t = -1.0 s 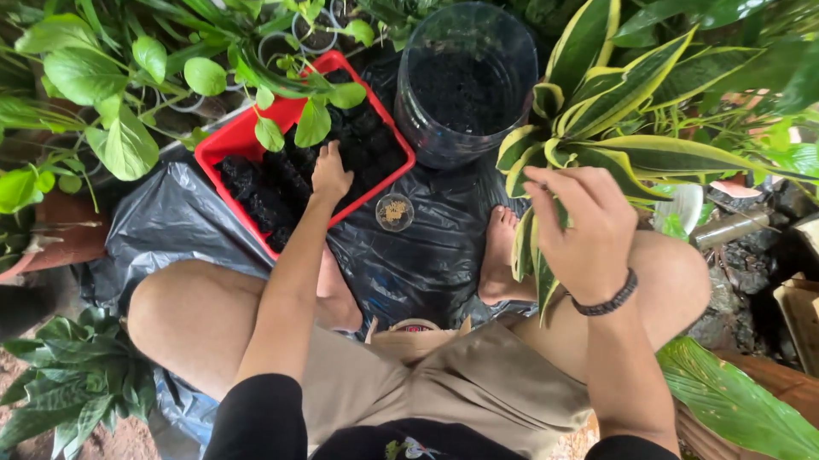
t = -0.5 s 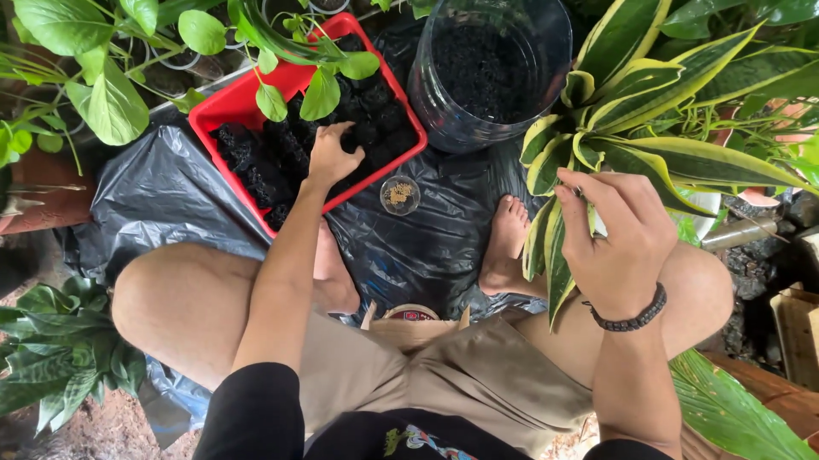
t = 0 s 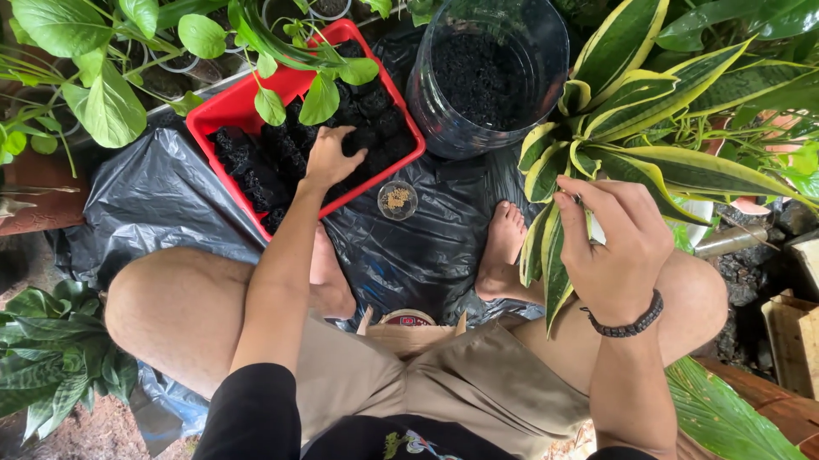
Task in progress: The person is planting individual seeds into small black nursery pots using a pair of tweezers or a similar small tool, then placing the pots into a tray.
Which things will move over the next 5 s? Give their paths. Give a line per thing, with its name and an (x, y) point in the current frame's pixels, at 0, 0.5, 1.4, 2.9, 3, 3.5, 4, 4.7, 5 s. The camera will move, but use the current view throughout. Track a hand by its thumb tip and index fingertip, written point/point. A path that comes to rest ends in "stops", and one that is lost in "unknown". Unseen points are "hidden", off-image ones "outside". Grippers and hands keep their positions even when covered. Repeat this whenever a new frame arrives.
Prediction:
small black soil-filled nursery pot: (358, 141) (360, 143) (358, 138) (466, 210) (464, 209) (455, 219) (457, 224) (461, 237) (463, 237)
thin metal tweezers: (575, 198) (576, 198) hidden (485, 252) (479, 262) (472, 265) (494, 257) (503, 267) (502, 263)
left hand: (361, 153)/(350, 128) (354, 157)/(355, 123) (366, 152)/(360, 129) (446, 225)/(477, 154) (444, 222)/(478, 153) (444, 238)/(451, 181) (440, 249)/(474, 178) (465, 247)/(485, 192) (465, 250)/(486, 193)
right hand: (562, 198)/(565, 181) (562, 198)/(567, 182) (567, 204)/(562, 188) (487, 238)/(479, 253) (477, 249)/(475, 258) (487, 265)/(470, 259) (504, 256)/(497, 256) (500, 253)/(502, 266) (496, 244)/(507, 260)

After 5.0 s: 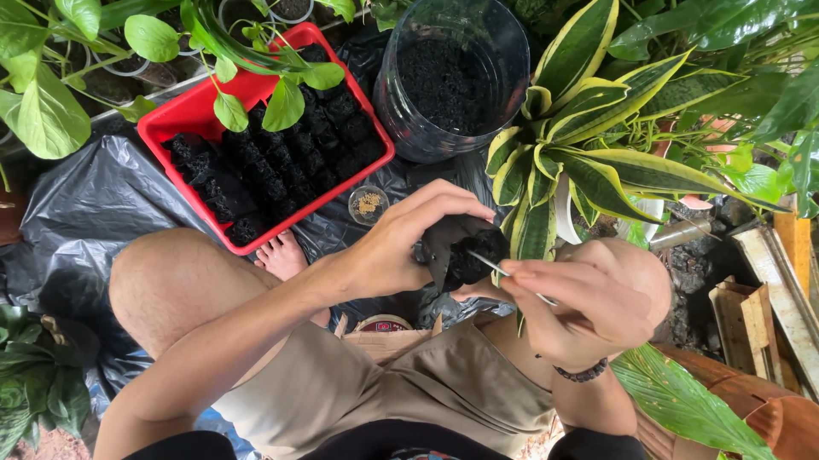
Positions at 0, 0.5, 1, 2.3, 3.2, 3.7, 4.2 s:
small black soil-filled nursery pot: (462, 250) (460, 250) (458, 251) (457, 271) (452, 242) (454, 229) (439, 244)
thin metal tweezers: (511, 277) (501, 277) (493, 277) (491, 279) (535, 278) (554, 242) hidden
left hand: (467, 264)/(488, 211) (471, 264)/(485, 210) (449, 274)/(485, 213) (444, 290)/(492, 246) (460, 261)/(479, 204) (444, 255)/(472, 176) (452, 266)/(466, 192)
right hand: (503, 259)/(516, 274) (484, 268)/(482, 281) (498, 274)/(485, 278) (501, 264)/(488, 280) (538, 265)/(539, 271) (574, 242)/(553, 227) (537, 194)/(518, 192)

